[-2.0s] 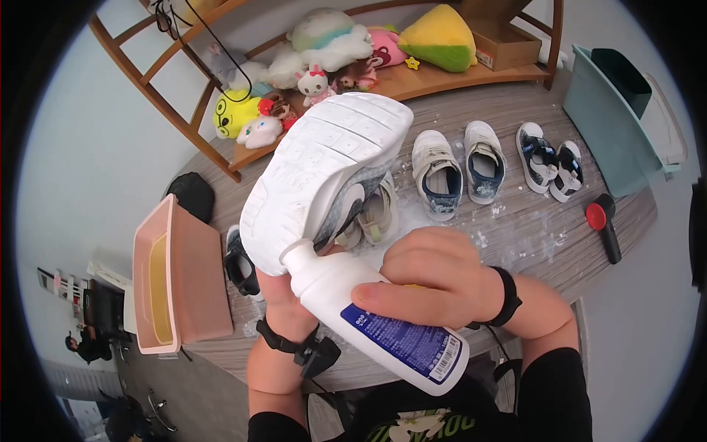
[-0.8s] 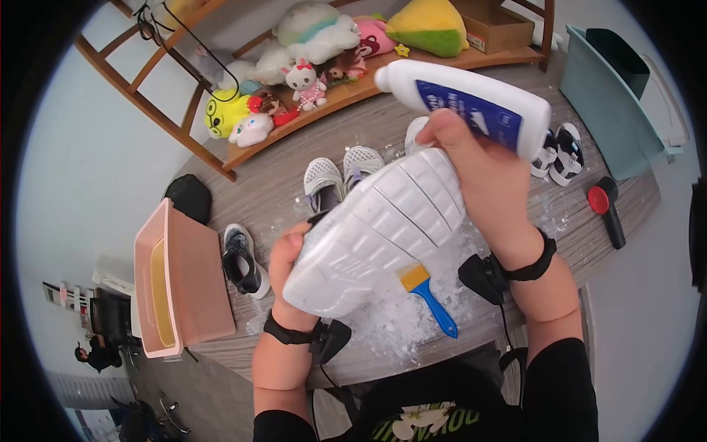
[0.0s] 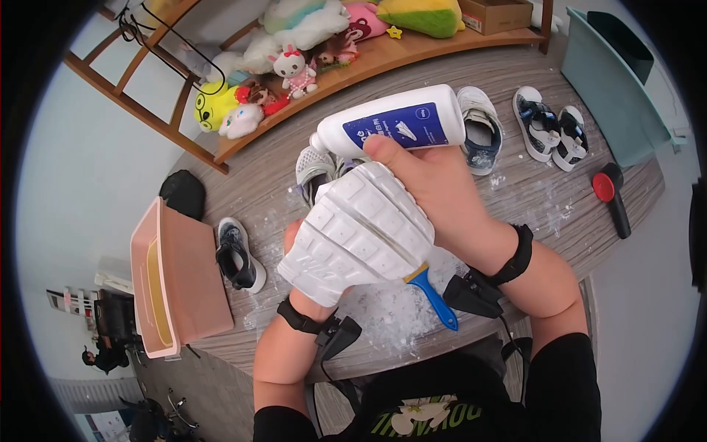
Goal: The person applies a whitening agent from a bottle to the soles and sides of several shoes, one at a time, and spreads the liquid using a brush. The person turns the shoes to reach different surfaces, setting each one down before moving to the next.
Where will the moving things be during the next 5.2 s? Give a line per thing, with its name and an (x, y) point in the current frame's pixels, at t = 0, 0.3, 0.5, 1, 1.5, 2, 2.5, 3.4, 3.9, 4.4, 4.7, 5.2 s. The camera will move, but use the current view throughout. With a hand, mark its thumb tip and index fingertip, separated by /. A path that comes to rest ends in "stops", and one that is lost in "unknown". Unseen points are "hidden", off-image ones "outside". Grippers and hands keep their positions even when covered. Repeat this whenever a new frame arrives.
black and gray Nike sneaker: (358, 232) (359, 233) (359, 234) (359, 235) (360, 222) (326, 190) (271, 164) (268, 142) (267, 145) (246, 167) (312, 186) (298, 251)
white whitener bottle with blue label: (391, 125) (392, 127) (390, 131) (386, 134) (405, 111) (475, 128) (402, 239) (375, 278) (382, 280) (446, 235) (536, 226) (543, 215)
left hand: (302, 219)/(355, 175) (303, 219)/(354, 177) (305, 221)/(356, 180) (306, 221)/(355, 183) (302, 215)/(337, 192) (262, 210)/(295, 192) (271, 211)/(275, 228) (298, 224)/(272, 224) (292, 227)/(268, 227) (232, 225)/(246, 236) (261, 218)/(277, 240) (238, 276)/(265, 262)
right hand: (370, 140)/(357, 136) (369, 143)/(358, 140) (366, 148)/(357, 145) (366, 146)/(355, 147) (382, 120)/(379, 120) (414, 157)/(425, 93) (351, 265)/(337, 194) (344, 292)/(317, 240) (343, 304)/(323, 250) (431, 270)/(435, 246) (529, 229)/(532, 240) (553, 207)/(562, 205)

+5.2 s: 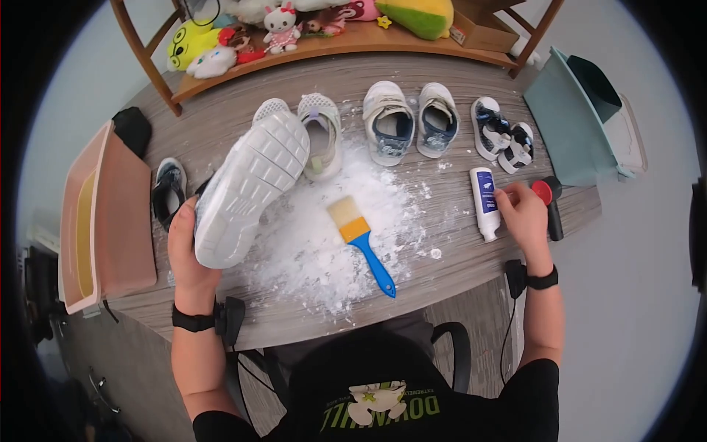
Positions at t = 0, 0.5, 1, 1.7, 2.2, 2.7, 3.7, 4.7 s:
black and gray Nike sneaker: (249, 188) (237, 216) (278, 246) (296, 238) stops
blue-handled brush: (361, 243) (329, 244) (306, 216) (301, 226) (305, 166) (284, 178) (309, 169) (264, 233)
left hand: (180, 204)/(210, 195) (183, 233)/(197, 245) (256, 266)/(239, 265) (263, 274)/(240, 267) (260, 270)/(236, 265) (263, 273)/(238, 267) (263, 271)/(240, 268) (279, 278)/(259, 272)
right hand: (495, 195)/(504, 197) (392, 267)/(366, 256) (396, 224)/(393, 212) (344, 292)/(346, 267) (385, 193)/(395, 177) (375, 226)/(380, 203) (380, 186)/(390, 168) (347, 293)/(356, 273)

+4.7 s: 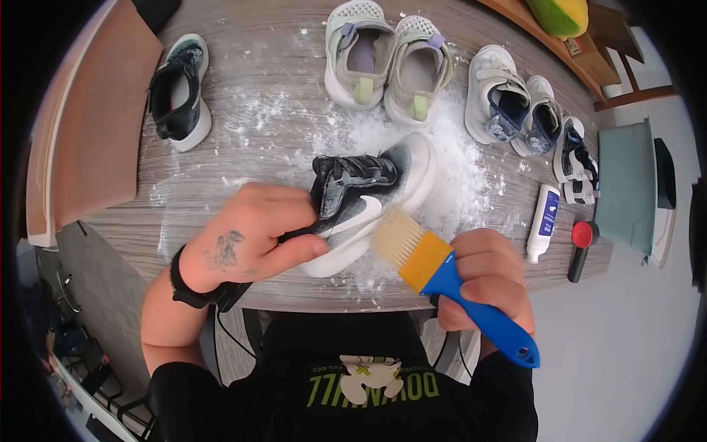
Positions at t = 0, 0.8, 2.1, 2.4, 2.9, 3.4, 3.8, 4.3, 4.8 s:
black and gray Nike sneaker: (365, 199) outside outside outside outside (335, 67) outside (253, 73) (229, 54)
blue-handled brush: (451, 282) (673, 249) (618, 214) (654, 174) (658, 144) (675, 154) (679, 169) (672, 166) (597, 175)
left hand: (323, 251)/(294, 232) (392, 62)/(370, 72) outside unknown
right hand: (427, 309)/(453, 294) (634, 277)/(687, 247) (576, 242)/(645, 263) (622, 198)/(677, 200) (642, 163)/(668, 145) unknown

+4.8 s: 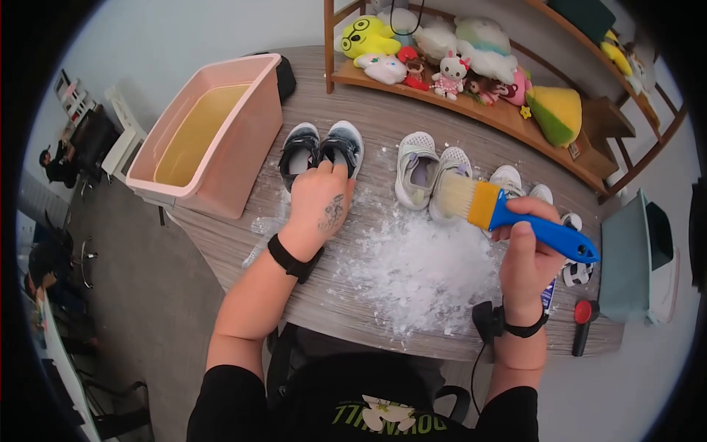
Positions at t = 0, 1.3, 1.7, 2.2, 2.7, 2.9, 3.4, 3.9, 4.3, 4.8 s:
blue-handled brush: (510, 214) (463, 280) (463, 278) (474, 277) (479, 279) (480, 282) (461, 297) (457, 301) stops
white mesh shoe with green strap: (416, 170) (417, 163) (409, 181) (389, 213) (385, 211) (382, 212) (377, 210) (369, 215) (369, 220) (383, 245)
left hand: (350, 184)/(340, 183) (419, 206)/(419, 191) (404, 206)/(391, 205) (371, 240)/(370, 240) (368, 227)/(378, 230) (362, 221)/(375, 224) (352, 206)/(372, 212) (341, 204)/(363, 210) (335, 206)/(364, 204) (343, 221)/(372, 222)
right hand: (512, 224)/(513, 205) (469, 260)/(463, 270) (474, 254)/(466, 263) (488, 245)/(481, 259) (494, 241)/(492, 244) (492, 242)/(497, 237) (472, 254)/(478, 249) stops

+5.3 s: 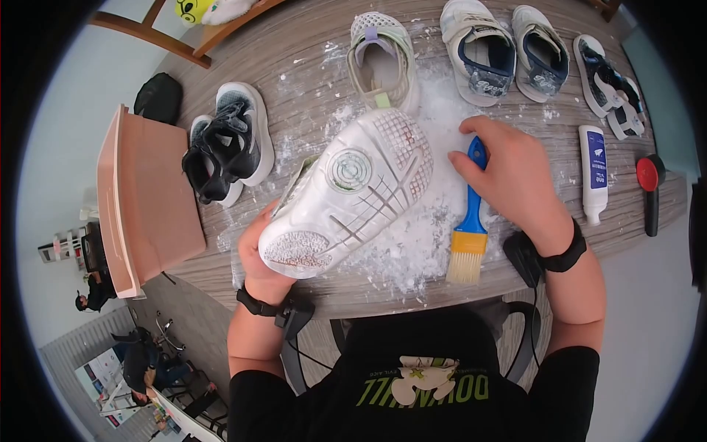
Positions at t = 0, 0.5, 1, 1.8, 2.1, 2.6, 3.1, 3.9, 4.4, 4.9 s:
white whitener bottle with blue label: (593, 172) (593, 172) (594, 164) (608, 159) (578, 104) (555, 131) (535, 140) (510, 133) (500, 139) (520, 140)
white mesh shoe with green strap: (347, 194) (354, 201) (368, 215) (366, 223) (356, 208) (359, 204) (367, 206) (369, 208) (368, 211) (370, 214)
left hand: (260, 217)/(298, 191) (266, 216)/(305, 194) (274, 219)/(318, 202) (280, 222)/(317, 208) (273, 214)/(311, 194) (280, 207)/(316, 191) (285, 205)/(325, 192) (290, 203)/(325, 196) (290, 202)/(325, 196) (288, 212)/(317, 207)
right hand: (460, 156)/(471, 134) (475, 149)/(487, 136) (589, 155)/(604, 146) (606, 142)/(591, 128) (614, 86)/(546, 58) (598, 108)/(533, 96) (564, 124)/(518, 99) (533, 140)/(506, 100) (518, 150)/(491, 109) (561, 142)/(530, 101)

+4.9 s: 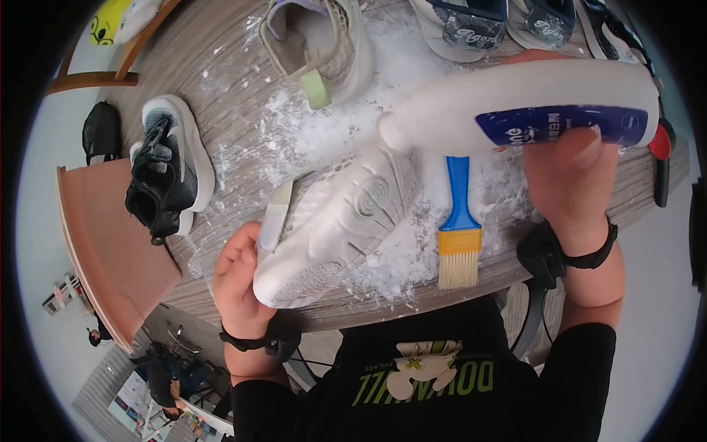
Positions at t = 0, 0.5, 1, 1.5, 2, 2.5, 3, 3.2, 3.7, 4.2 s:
white whitener bottle with blue label: (525, 108) (579, 162) (567, 174) (562, 183) (560, 207) (551, 197) (500, 290) (478, 310) (446, 326) (412, 353)
white mesh shoe with green strap: (334, 225) (364, 239) (363, 241) (364, 243) (364, 242) (357, 244) (339, 247) (330, 250) (322, 255) (327, 252)
left hand: (234, 250)/(270, 229) (305, 314)/(300, 290) (307, 314)/(303, 290) (309, 314)/(303, 290) (307, 310)/(303, 289) (300, 301)/(296, 283) (293, 293)/(290, 277) (292, 292)/(289, 276) (292, 291)/(290, 274) (297, 296)/(293, 281)
right hand: (598, 132)/(537, 55) (620, 207)/(557, 94) (601, 232)/(555, 113) (597, 243)/(548, 112) (582, 291)/(547, 136) (584, 268)/(541, 122) (495, 376)/(519, 244) (470, 375)/(491, 286) (448, 382)/(450, 312) (425, 378)/(399, 356)

